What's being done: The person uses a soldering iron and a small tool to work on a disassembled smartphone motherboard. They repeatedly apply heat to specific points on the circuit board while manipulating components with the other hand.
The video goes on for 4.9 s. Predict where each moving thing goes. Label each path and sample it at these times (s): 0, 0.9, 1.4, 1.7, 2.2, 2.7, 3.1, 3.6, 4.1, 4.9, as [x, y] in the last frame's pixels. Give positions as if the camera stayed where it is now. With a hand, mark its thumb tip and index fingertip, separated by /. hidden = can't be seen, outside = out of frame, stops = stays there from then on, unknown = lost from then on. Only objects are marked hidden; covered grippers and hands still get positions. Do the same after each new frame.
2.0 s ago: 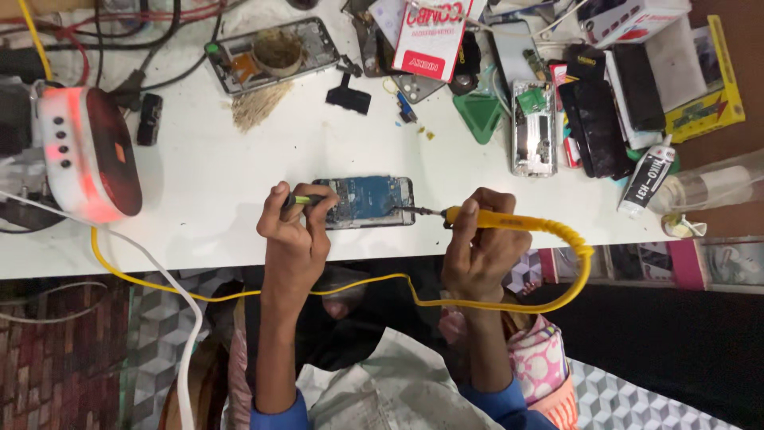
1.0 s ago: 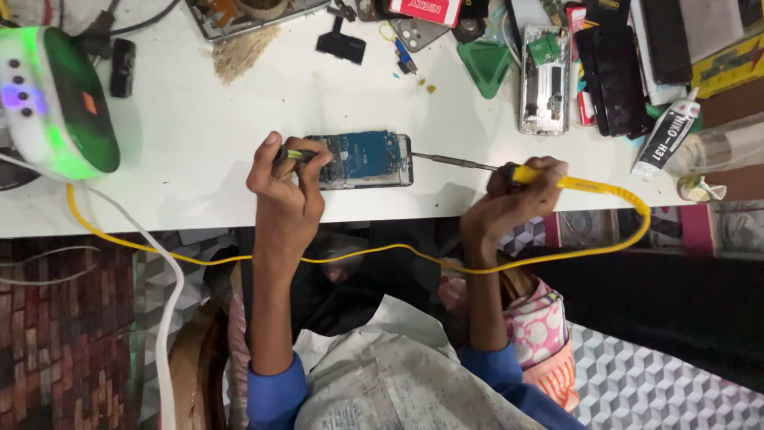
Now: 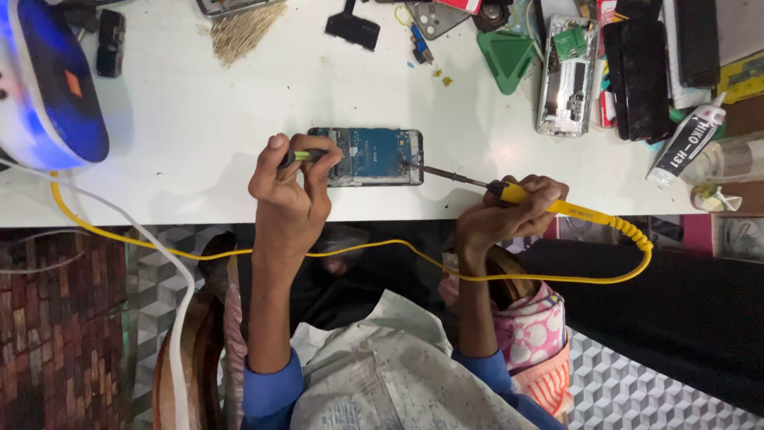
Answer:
yellow soldering iron: [528, 197] [529, 196] [527, 195] [522, 193] [524, 190] [527, 191] [530, 189] [529, 187] [517, 171] [498, 194]
left hand: [327, 152]/[283, 137] [327, 160]/[287, 146] [328, 160]/[291, 147] stops
right hand: [561, 190]/[533, 191] [558, 189]/[533, 189] [556, 186]/[529, 186] [552, 184]/[525, 186] [554, 180]/[528, 182] [557, 182]/[529, 182] [560, 180]/[533, 182] [559, 176]/[529, 180] [520, 144]/[504, 152] [483, 173]/[488, 176]

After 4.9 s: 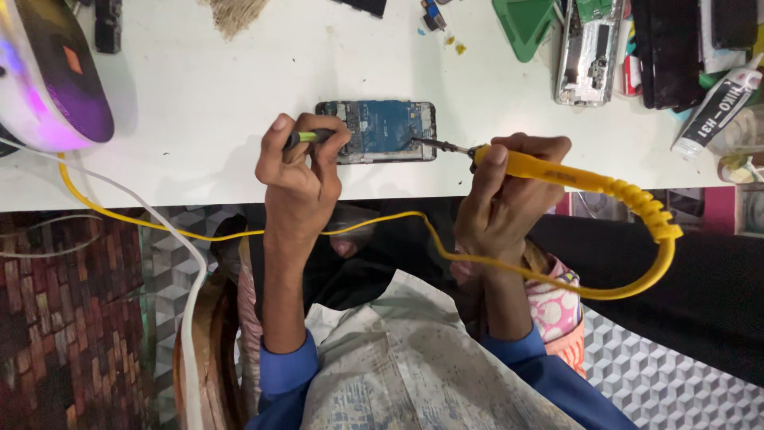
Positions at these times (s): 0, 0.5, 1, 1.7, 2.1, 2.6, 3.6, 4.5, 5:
yellow soldering iron: [516, 164] [565, 173] [558, 156] [547, 168] [545, 163] [536, 159] [546, 181] outside outside
black and green screwdriver: [307, 136] [311, 138] [310, 143] [305, 142] [305, 142] [303, 141] [291, 130] stops
left hand: [335, 132]/[288, 120] [338, 134]/[292, 119] [334, 137]/[292, 126] [330, 138]/[286, 127] [332, 138]/[284, 130] [328, 139]/[284, 126] [319, 146]/[268, 105] [318, 143]/[261, 112] [322, 138]/[261, 109]
right hand: [500, 139]/[504, 145] [590, 158]/[565, 155] [586, 147]/[559, 147] [573, 156]/[547, 157] [570, 156]/[545, 158] [542, 141]/[529, 142] [511, 165]/[524, 151] outside outside

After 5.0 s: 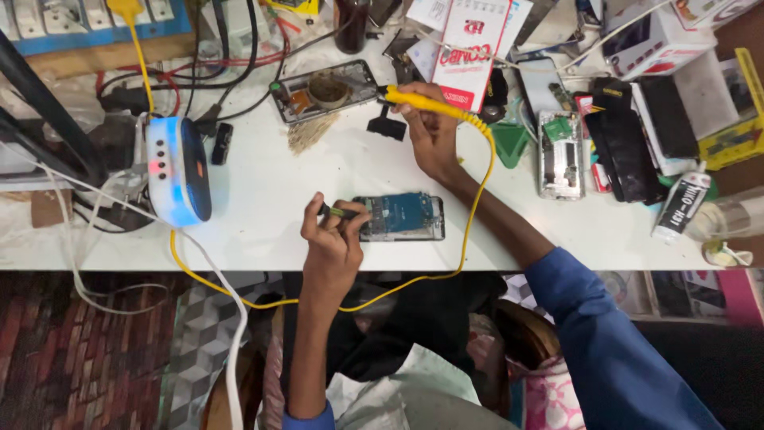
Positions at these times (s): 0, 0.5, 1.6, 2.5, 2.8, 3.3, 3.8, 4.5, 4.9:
yellow soldering iron: [408, 99] [397, 110] [478, 158] [540, 254] [541, 247] [535, 241] [538, 242] [533, 250] [533, 247]
black and green screwdriver: [337, 211] [343, 213] [341, 216] [334, 215] [339, 214] [344, 216] [341, 218] [356, 215] [356, 215]
left hand: [357, 221]/[321, 198] [360, 220]/[327, 198] [361, 226]/[327, 203] [355, 219]/[320, 196] [358, 218]/[326, 195] [359, 217]/[333, 200] [358, 218]/[332, 205] [365, 214]/[347, 194] [366, 216]/[347, 200]
right hand: [404, 102]/[405, 85] [391, 118]/[387, 104] [479, 167]/[492, 154] [549, 270]/[555, 259] [573, 261]/[566, 246] [571, 249]/[552, 241] [575, 253]/[557, 241] [572, 254]/[555, 246] [570, 254]/[553, 246]

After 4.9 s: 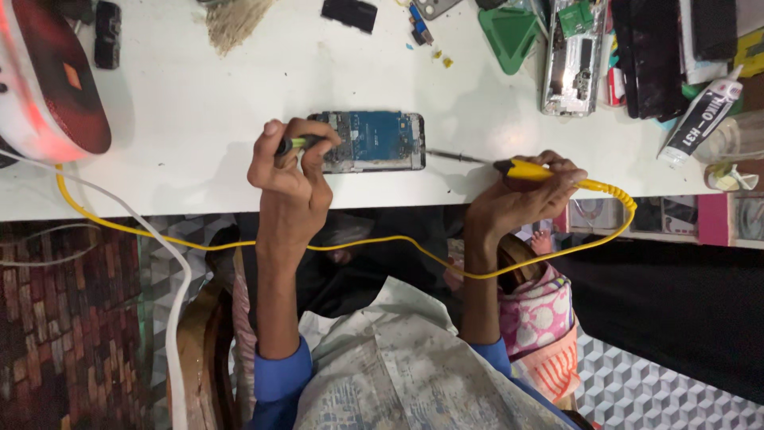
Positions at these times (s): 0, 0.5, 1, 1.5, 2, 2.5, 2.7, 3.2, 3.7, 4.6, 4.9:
yellow soldering iron: [531, 172] [527, 176] [529, 173] [527, 177] [531, 170] [530, 172] [532, 173] [526, 178] [529, 177] [514, 169] [499, 160]
black and green screwdriver: [298, 143] [306, 152] [309, 153] [306, 151] [304, 155] [305, 147] [320, 152] [322, 162] stops
left hand: [316, 141]/[277, 124] [322, 145]/[289, 130] [320, 151]/[285, 128] [315, 153]/[285, 131] [318, 155]/[280, 133] [324, 148]/[283, 122] [332, 152]/[302, 121] [336, 156]/[306, 134] [334, 154]/[305, 134] [332, 152]/[292, 132] [332, 154]/[294, 136]
right hand: [576, 182]/[556, 171] [578, 176]/[552, 168] [575, 177]/[551, 167] [580, 183]/[549, 176] [579, 177]/[553, 168] [580, 178]/[552, 166] [578, 179]/[552, 169] [578, 179]/[550, 173] [580, 180]/[548, 177] [560, 163]/[532, 161] [518, 148]/[510, 137]

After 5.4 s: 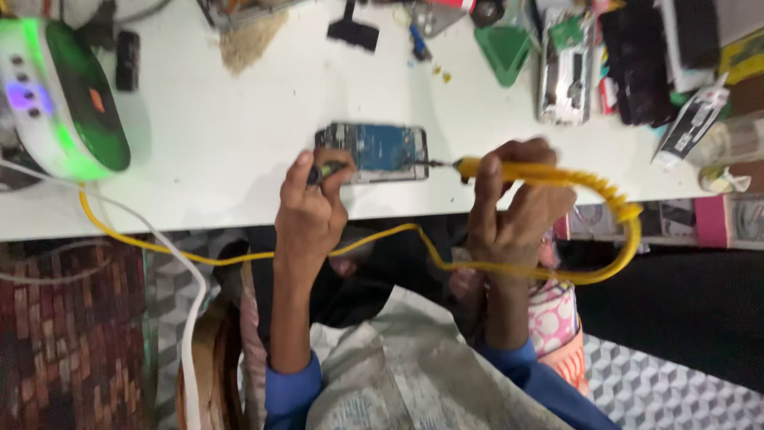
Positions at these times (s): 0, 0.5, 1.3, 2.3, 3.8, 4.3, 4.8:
yellow soldering iron: [501, 171] [513, 186] [534, 184] [523, 181] [527, 187] stops
black and green screwdriver: [325, 171] [324, 175] [322, 186] [280, 168] [297, 168] stops
left hand: [337, 171]/[305, 148] [335, 176]/[310, 157] [330, 176]/[302, 173] [303, 161]/[263, 154] [309, 174]/[302, 160] [314, 171]/[304, 164] [315, 170]/[305, 165]
right hand: [494, 157]/[503, 155] [507, 176]/[499, 183] [574, 183]/[544, 180] [550, 181]/[536, 171] [558, 182]/[537, 177] [557, 189]/[536, 182] [561, 190]/[538, 186]

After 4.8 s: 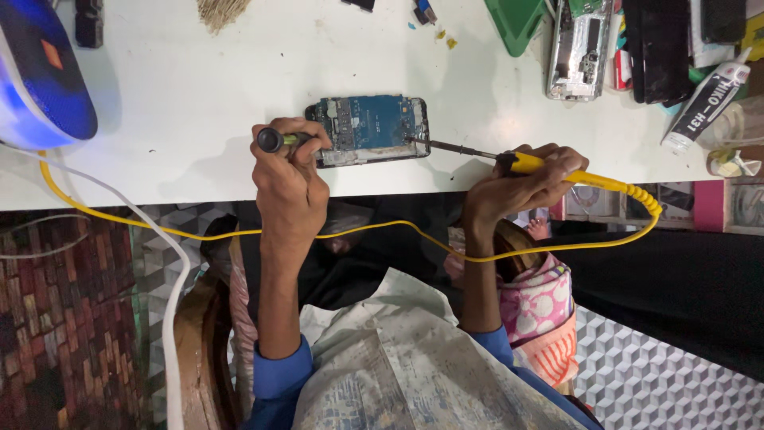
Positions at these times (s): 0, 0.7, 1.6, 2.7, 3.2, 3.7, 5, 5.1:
yellow soldering iron: [536, 165] [538, 162] [541, 162] [549, 164] [565, 148] [543, 154] [533, 163] [534, 164]
black and green screwdriver: [288, 140] [291, 139] [292, 140] [288, 133] [258, 123] [267, 123] stops
left hand: [304, 140]/[292, 134] [308, 136]/[296, 131] [304, 140]/[296, 129] [304, 134]/[297, 125] [283, 122]/[283, 112] [288, 127]/[280, 118] stops
right hand: [574, 164]/[548, 159] [575, 161]/[551, 153] [581, 161]/[556, 155] [585, 157]/[560, 157] [612, 148]/[574, 142] [585, 143]/[550, 154] [570, 151]/[543, 157] [572, 153]/[544, 159]

